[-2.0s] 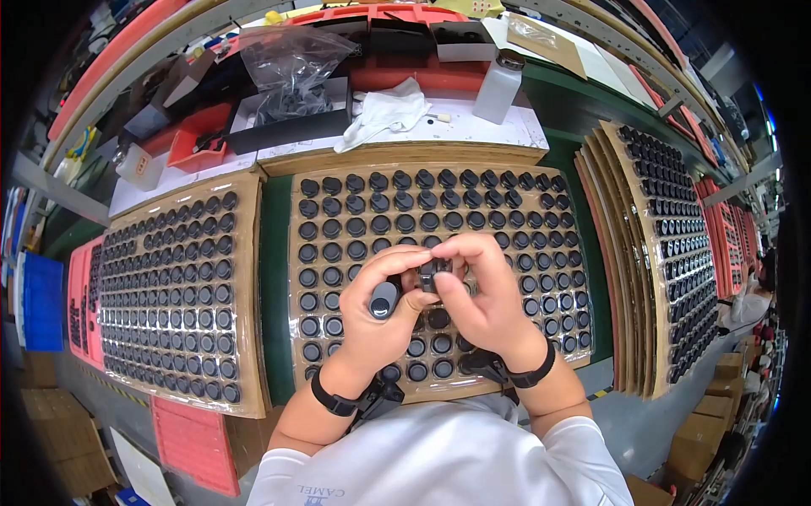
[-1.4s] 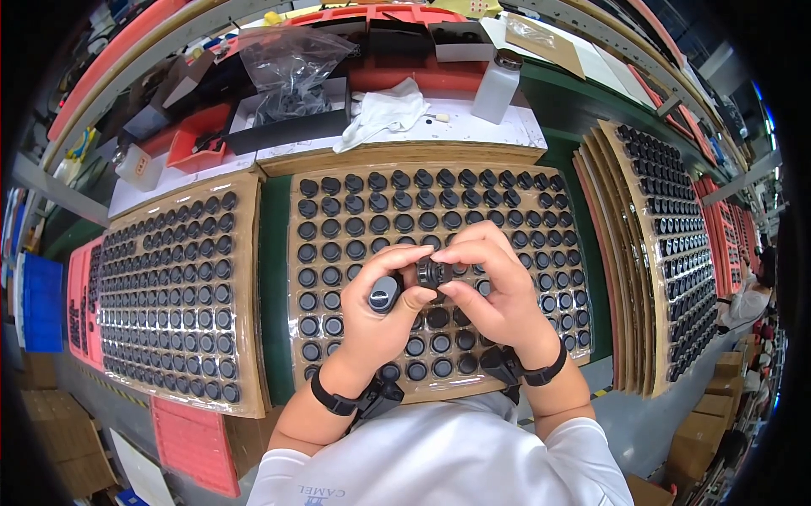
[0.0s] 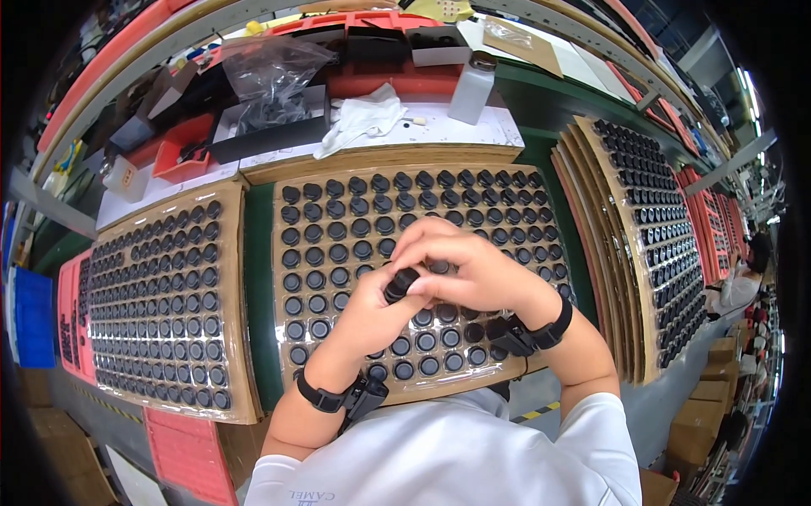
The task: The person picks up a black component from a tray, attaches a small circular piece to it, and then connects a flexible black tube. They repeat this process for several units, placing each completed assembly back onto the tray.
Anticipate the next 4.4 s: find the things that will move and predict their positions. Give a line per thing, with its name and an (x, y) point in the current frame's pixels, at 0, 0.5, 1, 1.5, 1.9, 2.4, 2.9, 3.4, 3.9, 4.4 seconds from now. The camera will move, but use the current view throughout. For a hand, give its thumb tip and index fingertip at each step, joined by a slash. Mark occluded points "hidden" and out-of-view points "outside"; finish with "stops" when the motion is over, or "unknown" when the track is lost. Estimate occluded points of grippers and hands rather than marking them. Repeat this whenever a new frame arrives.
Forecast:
stack of black oval magnetic pieces: (400, 285) (396, 286) (393, 288) (375, 291) (381, 295) (372, 304) (377, 311) (379, 310) (378, 310) (377, 294)
round black component: (525, 196) (530, 195) (443, 255) (421, 268) (428, 267) (437, 273) (429, 275) (418, 277) stops
black oval piece with white logo: hidden hidden hidden (451, 257) hidden hidden hidden (442, 276) (441, 275) (435, 272)
left hand: (433, 292)/(436, 289) (431, 286)/(437, 283) (431, 282)/(428, 256) (425, 285)/(418, 252) (425, 288)/(415, 255) (417, 292)/(395, 255) (417, 289)/(400, 258) (421, 292)/(414, 259) (419, 291)/(411, 258) (425, 292)/(412, 253)
right hand: (421, 284)/(404, 265) (531, 200)/(535, 189) (461, 254)/(456, 241) (467, 249)/(437, 249) (442, 279)/(444, 244) (416, 265)/(413, 245) (434, 265)/(424, 258) (441, 265)/(425, 251) (437, 263)/(426, 245) (434, 283)/(429, 259)

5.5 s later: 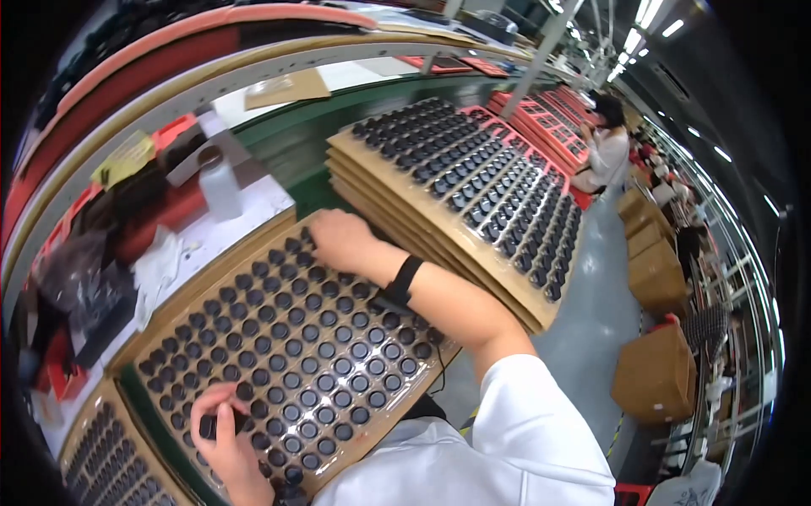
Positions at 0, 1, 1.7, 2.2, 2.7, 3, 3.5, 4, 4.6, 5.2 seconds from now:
stack of black oval magnetic pieces: (210, 426) (248, 404) (258, 416) (233, 412) (229, 416) (230, 411) (246, 414) (239, 415) (250, 429) (253, 431)
round black component: (308, 235) (325, 244) stops
round black component: (341, 234) (341, 234) (341, 234) (341, 234) (321, 250) (263, 392) (272, 386) stops
black oval piece with white logo: hidden hidden hidden hidden hidden hidden hidden (272, 355) (270, 381) (271, 383)
left hand: (229, 408)/(225, 394) (279, 406)/(271, 387) (284, 407)/(292, 408) (253, 398)/(255, 419) (245, 403)/(252, 414) (247, 398)/(253, 385) (278, 406)/(262, 382) (273, 402)/(258, 374) (269, 398)/(248, 377) (271, 400)/(249, 379)
right hand: (315, 251)/(321, 239) (263, 410)/(250, 392) (287, 377)/(275, 367) (363, 239)/(362, 226) (334, 254)/(329, 244) (276, 393)/(254, 381) (282, 390)/(257, 375) (275, 338)/(255, 352) (274, 379)/(257, 356) (268, 370)/(253, 361)

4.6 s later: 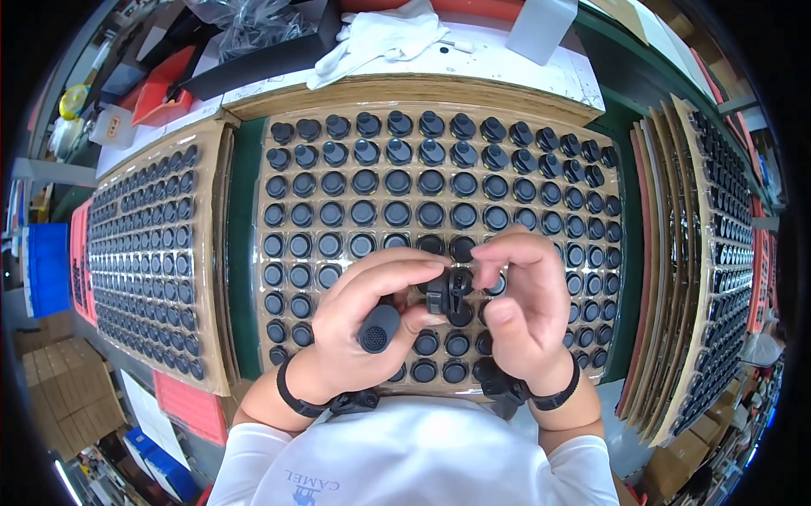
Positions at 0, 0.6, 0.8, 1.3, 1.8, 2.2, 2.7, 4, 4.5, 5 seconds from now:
stack of black oval magnetic pieces: (378, 329) (379, 337) (377, 334) (371, 325) (372, 301) (362, 294) (372, 298) (439, 312) (420, 315) (359, 287)
round black component: (442, 293) (444, 300) (441, 296) (438, 294) (439, 282) (522, 215) (612, 179) hidden hidden (610, 182)
round black component: (276, 187) (276, 187) (276, 187) (276, 187) (276, 187) (276, 187) (276, 187) (276, 187) (300, 172) (422, 270)
black oval piece with white logo: (459, 292) (461, 298) (478, 294) (476, 292) (457, 282) hidden hidden hidden hidden hidden
left hand: (433, 304)/(438, 266) (435, 309)/(441, 273) (431, 310)/(439, 272) (436, 313)/(435, 271) (435, 307)/(429, 251) (416, 292)/(419, 257) (424, 296)/(428, 276) (467, 339)/(468, 333) (456, 349)/(454, 341) (414, 299)/(418, 246)
right hand: (477, 302)/(480, 256) (483, 289)/(467, 254) (484, 297)/(476, 254) (468, 300)/(465, 249) (445, 303)/(452, 267) (536, 230)/(535, 199) (616, 183)/(621, 176) (311, 197)/(311, 178) (312, 180)/(318, 155) (440, 283)/(442, 244)

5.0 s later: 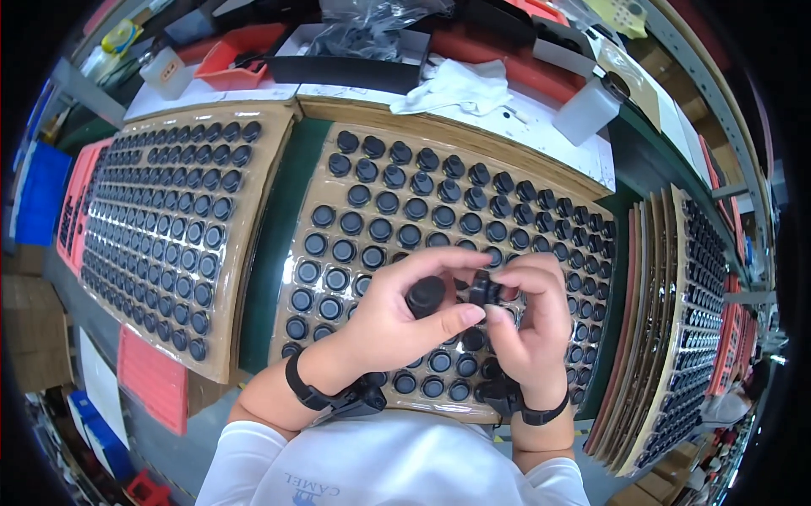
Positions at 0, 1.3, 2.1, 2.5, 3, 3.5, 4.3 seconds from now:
stack of black oval magnetic pieces: (424, 296) (415, 325) (422, 331) (418, 323) (425, 295) (452, 324) (442, 287)
round black component: (483, 290) (473, 311) (478, 314) (474, 308) (503, 286) (357, 191) (332, 190)
black oval piece with white logo: hidden (518, 310) (504, 313) (489, 309) hidden hidden hidden
left hand: (475, 311)/(477, 271) (469, 325)/(483, 287) (470, 329)/(485, 289) (471, 326)/(484, 283) (482, 307)/(481, 270) (489, 330)/(485, 325) (483, 298)/(482, 294)
right hand: (488, 303)/(500, 273) (501, 321)/(513, 280) (515, 321)/(514, 285) (501, 321)/(509, 280) (503, 299)/(510, 266) (362, 190)/(370, 180) (383, 216)/(385, 210)

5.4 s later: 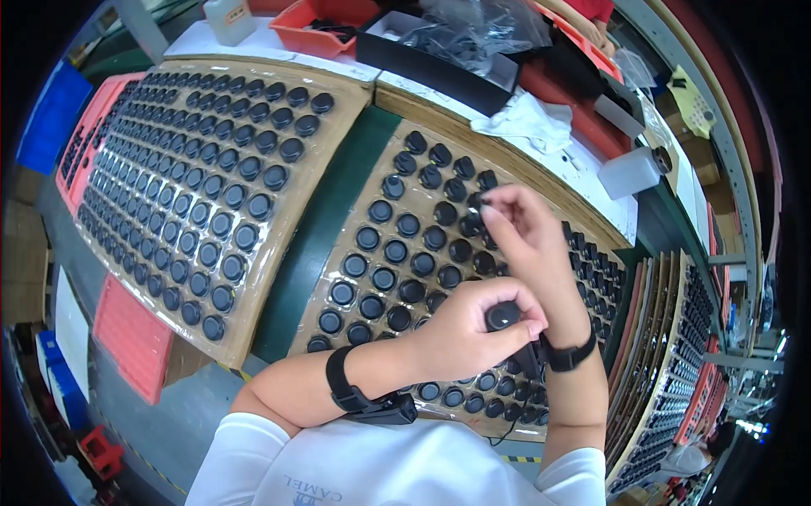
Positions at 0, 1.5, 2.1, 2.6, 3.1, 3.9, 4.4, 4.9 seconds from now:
stack of black oval magnetic pieces: (502, 316) (479, 322) (483, 327) (482, 317) (481, 308) (506, 328) (506, 311) (509, 315)
round black component: (479, 204) (530, 312) (533, 317) (534, 310) (536, 304) (422, 196) stops
black oval piece with white logo: hidden (568, 322) (546, 323) (546, 315) (546, 306) hidden hidden hidden
left hand: (536, 331)/(540, 321) (524, 332)/(538, 294) (525, 336)/(540, 296) unknown
right hand: (483, 221)/(486, 209) (558, 322)/(566, 287) (560, 319)/(570, 289) (567, 325)/(572, 290) (547, 317)/(557, 289) (421, 199)/(430, 183) (517, 296)/(508, 280) (481, 236)/(474, 221)

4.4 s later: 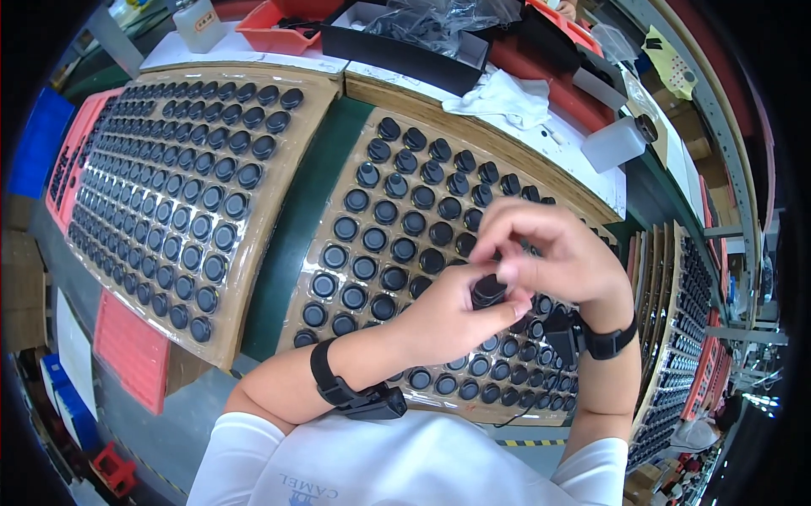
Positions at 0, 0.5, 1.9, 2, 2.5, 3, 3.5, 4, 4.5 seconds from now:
stack of black oval magnetic pieces: (488, 291) (491, 295) (469, 291) (466, 291) (461, 297) (461, 301) (461, 299) (464, 289) (487, 306)
round black component: (423, 197) (423, 197) (503, 289) (501, 288) (500, 290) (506, 294) (509, 292) (515, 280) (429, 199)
black oval piece with white logo: hidden hidden (557, 297) (571, 300) (542, 297) (533, 298) (530, 297) (530, 283) hidden
left hand: (521, 309)/(519, 305) (521, 309)/(527, 311) (524, 321)/(517, 270) (523, 323)/(515, 269) (511, 318)/(520, 272) (510, 319)/(519, 273) (512, 317)/(517, 270) (521, 307)/(511, 271) (522, 318)/(522, 315)
right hand: (493, 274)/(484, 259) (455, 216)/(448, 203) (581, 295)/(548, 277) (582, 303)/(561, 275) (546, 292)/(546, 265) (545, 298)/(551, 267) (549, 301)/(552, 266) (526, 297)/(538, 264) (433, 203)/(443, 190)

